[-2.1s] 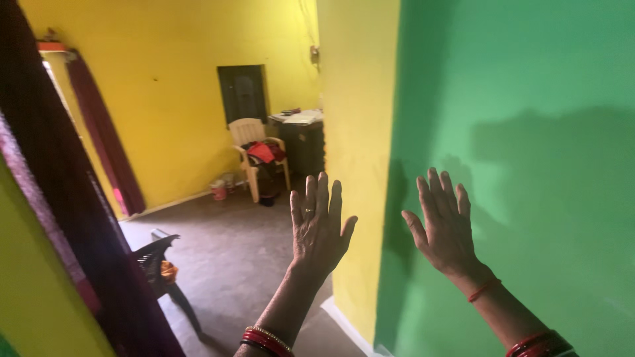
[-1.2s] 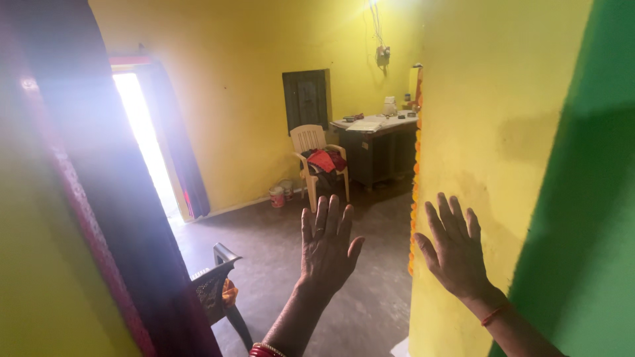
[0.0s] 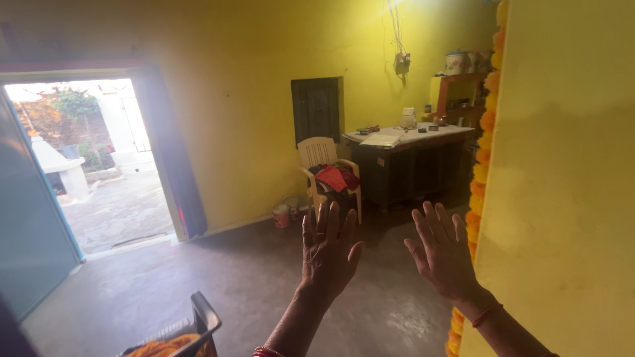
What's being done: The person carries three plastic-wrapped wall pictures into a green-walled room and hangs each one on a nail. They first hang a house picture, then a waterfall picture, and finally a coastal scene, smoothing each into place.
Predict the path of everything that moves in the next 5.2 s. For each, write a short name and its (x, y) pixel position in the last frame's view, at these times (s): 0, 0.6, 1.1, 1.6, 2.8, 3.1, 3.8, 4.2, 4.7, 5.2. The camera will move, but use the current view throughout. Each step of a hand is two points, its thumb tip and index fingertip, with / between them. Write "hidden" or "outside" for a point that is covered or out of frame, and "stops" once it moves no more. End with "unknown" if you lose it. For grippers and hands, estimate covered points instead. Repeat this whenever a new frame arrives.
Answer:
left hand: (361, 244)/(350, 210) (342, 207)/(331, 180) (353, 181)/(347, 158) (355, 169)/(347, 151) (363, 155)/(358, 142) (371, 152)/(367, 140) (380, 141)/(377, 131) (388, 138)/(384, 128) (395, 135)/(390, 127) (396, 134)/(392, 126)
right hand: (408, 242)/(417, 211) (377, 205)/(386, 180) (382, 179)/(390, 159) (382, 168)/(389, 153) (383, 153)/(390, 143) (392, 150)/(398, 139) (398, 142)/(404, 133) (406, 137)/(410, 129) (414, 134)/(417, 126) (414, 132)/(416, 124)

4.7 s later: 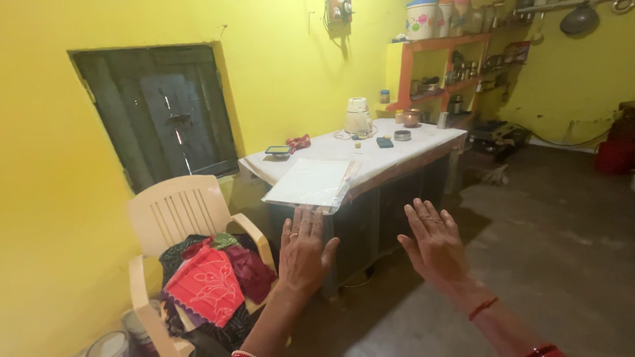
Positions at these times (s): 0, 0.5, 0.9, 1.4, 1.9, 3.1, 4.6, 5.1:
plastic-wrapped landscape picture: (311, 183) (311, 183) (311, 183) (311, 183) (311, 183) (322, 180) (305, 170) (299, 197)
left hand: (335, 240)/(316, 208) (339, 204)/(324, 180) (336, 193)/(324, 174) (339, 183)/(329, 168) (348, 178)/(340, 170) (338, 191)/(329, 185) (275, 138)/(275, 141) (271, 158)/(262, 168)
right hand: (402, 236)/(409, 205) (388, 198)/(392, 175) (375, 181)/(376, 162) (369, 169)/(369, 153) (365, 169)/(361, 160) (343, 190)/(340, 186) (292, 129)/(289, 133) (287, 146)/(271, 153)

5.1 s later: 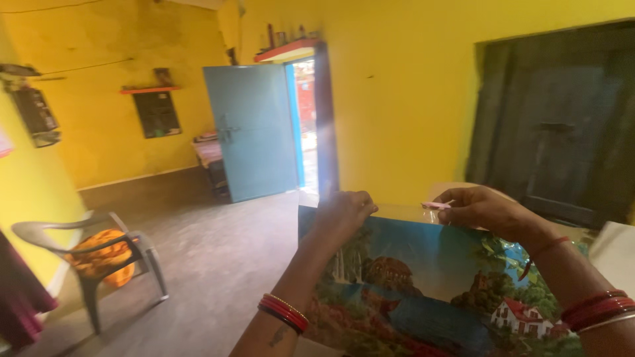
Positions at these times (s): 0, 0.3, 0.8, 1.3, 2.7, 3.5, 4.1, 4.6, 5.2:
plastic-wrapped landscape picture: (437, 293) (358, 295) (281, 290) (219, 275) (68, 237) outside outside outside outside
left hand: (377, 205)/(367, 207) (302, 210)/(297, 213) (209, 224)/(207, 226) (130, 226)/(126, 231) outside outside outside outside outside
right hand: (441, 214)/(434, 210) (361, 213)/(361, 212) (277, 213)/(281, 222) (189, 224)/(193, 224) (27, 195)/(24, 199) outside outside outside outside

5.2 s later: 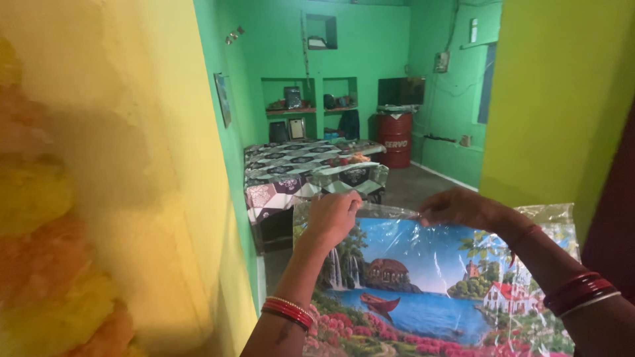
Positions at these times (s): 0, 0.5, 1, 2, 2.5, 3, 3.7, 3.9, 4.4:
plastic-wrapped landscape picture: (435, 291) (401, 244) (387, 210) (371, 174) (378, 160) (398, 153) (419, 144) (422, 143) (435, 139)
left hand: (355, 204)/(358, 204) (335, 185)/(336, 184) (331, 172)/(332, 172) (334, 142)/(334, 141) (346, 131)/(346, 131) (368, 125)/(368, 125) (405, 117)/(401, 121) (411, 115)/(407, 120) (429, 115)/(430, 117)
right hand: (424, 223)/(420, 221) (390, 195)/(384, 192) (375, 180)/(369, 178) (365, 151)/(361, 149) (374, 138)/(370, 137) (395, 130)/(393, 129) (419, 127)/(418, 126) (425, 125)/(425, 125) (437, 121)/(438, 121)

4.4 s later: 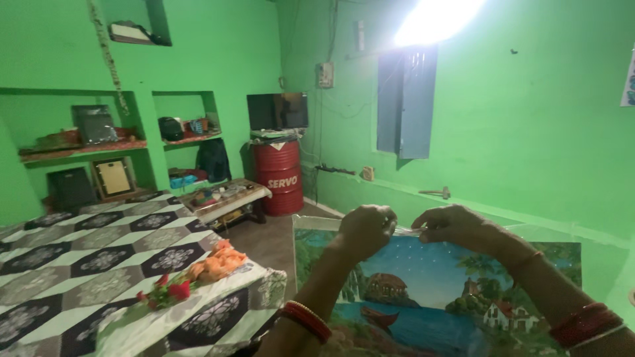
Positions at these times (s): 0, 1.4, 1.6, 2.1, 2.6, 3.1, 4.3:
plastic-wrapped landscape picture: (434, 302) (464, 213) (468, 209) (490, 194) (514, 184) (520, 161) (549, 142)
left hand: (394, 220)/(393, 222) (450, 169)/(445, 170) (455, 166)/(453, 166) (479, 154)/(477, 155) (494, 146)/(491, 142) (490, 132)/(487, 117) (523, 130)/(525, 115)
right hand: (421, 239)/(415, 230) (470, 172)/(464, 169) (477, 171)/(472, 170) (500, 158)/(496, 158) (520, 149)/(516, 150) (530, 126)/(528, 127) (556, 115)/(556, 115)

